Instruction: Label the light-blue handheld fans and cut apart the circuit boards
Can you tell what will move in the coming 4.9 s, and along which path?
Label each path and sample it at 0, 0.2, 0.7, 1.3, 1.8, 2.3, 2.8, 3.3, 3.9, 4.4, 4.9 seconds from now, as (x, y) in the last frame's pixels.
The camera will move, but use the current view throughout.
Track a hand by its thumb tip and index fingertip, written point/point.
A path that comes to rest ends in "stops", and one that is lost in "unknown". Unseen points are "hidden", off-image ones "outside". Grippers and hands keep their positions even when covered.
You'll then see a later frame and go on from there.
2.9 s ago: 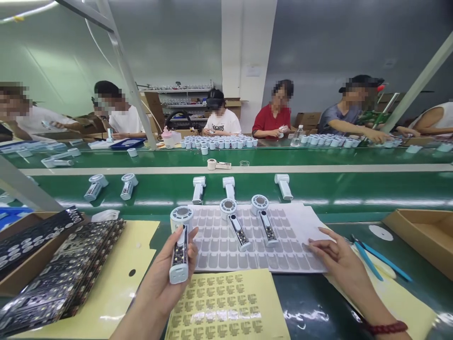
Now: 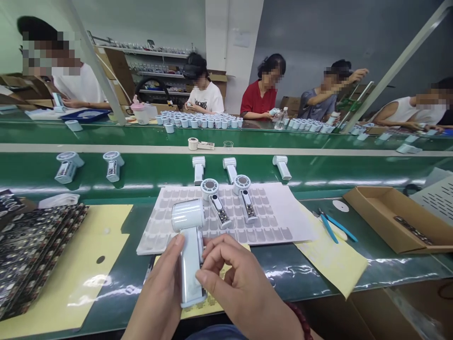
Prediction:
light-blue handheld fan: (190, 250) (185, 246) (180, 210) (173, 163) (179, 167) stops
light-blue handheld fan: (216, 200) (216, 200) (216, 200) (216, 200) (210, 198) (167, 226) (166, 248) (185, 250) (177, 254) (180, 258) (190, 269)
left hand: (183, 236)/(187, 229) (182, 234)/(185, 225) (189, 226)/(186, 206) (177, 164)/(176, 161) (208, 197)/(206, 180) (159, 213)/(164, 199) (162, 233)/(177, 228) (187, 232)/(194, 228) (182, 231)/(186, 230) (184, 237)/(188, 237) (215, 265)/(208, 252)
right hand: (198, 283)/(202, 284) (195, 274)/(198, 279) (247, 225)/(244, 223) (289, 230)/(286, 219) (290, 230)/(285, 219) (288, 232)/(287, 221) (297, 231)/(298, 219) (208, 283)/(223, 244) (187, 272)/(205, 243) (182, 283)/(202, 234) (239, 268)/(242, 276)

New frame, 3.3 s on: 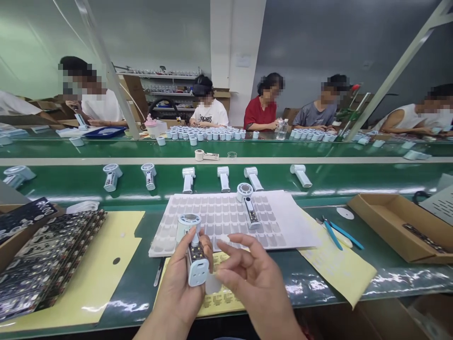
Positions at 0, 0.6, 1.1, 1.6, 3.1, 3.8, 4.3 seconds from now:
light-blue handheld fan: (194, 249) (188, 249) (190, 252) (199, 266) (201, 222) (194, 167) (202, 175)
light-blue handheld fan: (149, 175) (149, 175) (149, 175) (149, 175) (149, 175) (149, 175) (177, 161)
left hand: (195, 234)/(202, 231) (191, 234)/(195, 232) (193, 239)/(197, 238) (220, 266)/(214, 254) (215, 239)/(207, 221) (196, 169)/(193, 169) (176, 167)/(173, 169)
right hand: (215, 274)/(228, 243) (197, 265)/(212, 242) (192, 276)/(209, 233) (243, 270)/(246, 278) (231, 232)/(230, 238) (266, 199)/(264, 192) (266, 199)/(266, 190)

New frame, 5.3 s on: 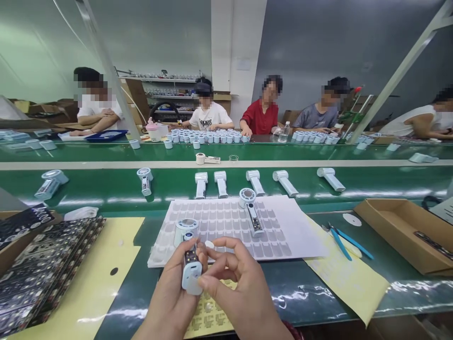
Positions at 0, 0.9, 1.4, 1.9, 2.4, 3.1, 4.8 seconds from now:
light-blue handheld fan: (190, 255) (182, 263) (191, 269) (197, 280) (198, 276) (203, 264) (200, 182)
light-blue handheld fan: (145, 180) (145, 180) (145, 180) (145, 180) (145, 180) (145, 180) (169, 177)
left hand: (197, 242)/(196, 241) (194, 246)/(189, 247) (193, 257)/(195, 250) (220, 282)/(209, 265) (220, 282)/(207, 263) (194, 245)/(204, 244) (176, 174)/(172, 174)
right hand: (199, 285)/(210, 250) (193, 284)/(201, 250) (184, 297)/(216, 228) (243, 299)/(244, 305) (251, 308)/(251, 317) (211, 293)/(215, 295) (273, 212)/(270, 205)

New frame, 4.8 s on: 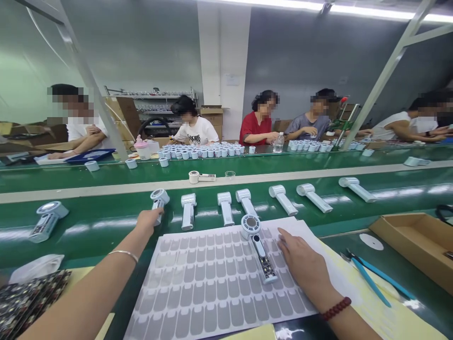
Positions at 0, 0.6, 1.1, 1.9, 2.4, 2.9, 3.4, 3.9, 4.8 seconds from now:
light-blue handheld fan: (159, 204) (156, 283) outside outside outside outside outside outside (174, 207)
left hand: (166, 200)/(162, 200) (157, 280)/(169, 265) (183, 314)/(186, 311) (180, 315)/(181, 321) (182, 335)/(188, 335) outside outside/(201, 322) (180, 305)/(194, 290) (174, 202)/(174, 202)
right hand: (284, 242)/(278, 232) (288, 240)/(288, 229) outside/(219, 332) outside/(201, 333) outside/(220, 305) (243, 335)/outside outside outside (296, 258)/(285, 239)

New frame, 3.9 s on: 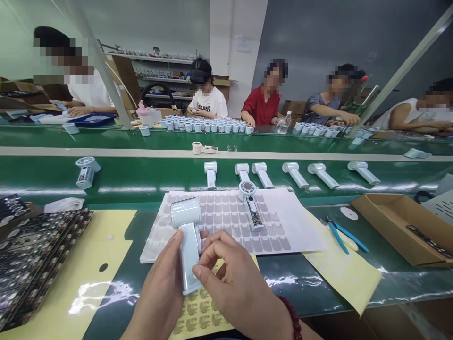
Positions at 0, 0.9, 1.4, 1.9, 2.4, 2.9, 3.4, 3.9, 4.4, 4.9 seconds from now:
light-blue handheld fan: (189, 244) (180, 167) (187, 173) stops
light-blue handheld fan: (251, 203) (251, 203) (249, 202) (204, 215) (184, 250) (178, 265) (180, 264) (184, 265) (187, 275) (197, 268)
left hand: (185, 232)/(195, 226) (177, 165)/(178, 164) (260, 203)/(249, 211) (210, 203)/(222, 209) (190, 235)/(192, 235) (185, 242)/(187, 243) (188, 242)/(187, 246) (189, 248)/(190, 250) (210, 271)/(204, 255) (201, 252)/(201, 244)
right hand: (198, 272)/(200, 277) (281, 216)/(274, 203) (277, 214)/(270, 204) (285, 209)/(290, 202) (197, 302)/(209, 261) (182, 297)/(196, 260) (185, 296)/(196, 260) (172, 306)/(203, 248) (232, 269)/(231, 276) (215, 283)/(222, 288)

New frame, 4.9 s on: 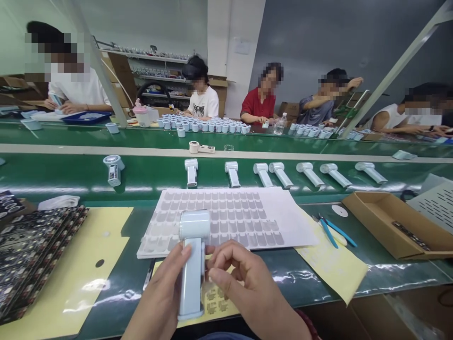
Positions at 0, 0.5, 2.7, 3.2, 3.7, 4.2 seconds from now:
light-blue handheld fan: (193, 262) (188, 246) (162, 173) stops
light-blue handheld fan: (114, 169) (114, 169) (170, 238) (168, 269) (167, 267) (184, 273)
left hand: (197, 245)/(197, 239) (183, 231)/(190, 225) (179, 226)/(187, 222) (181, 238)/(182, 239) (180, 240)/(180, 241) (195, 251)/(196, 250)
right hand: (210, 274)/(217, 279) (196, 270)/(199, 274) (253, 241)/(261, 217) (184, 297)/(197, 241) (181, 296)/(196, 241) (201, 276)/(217, 229)

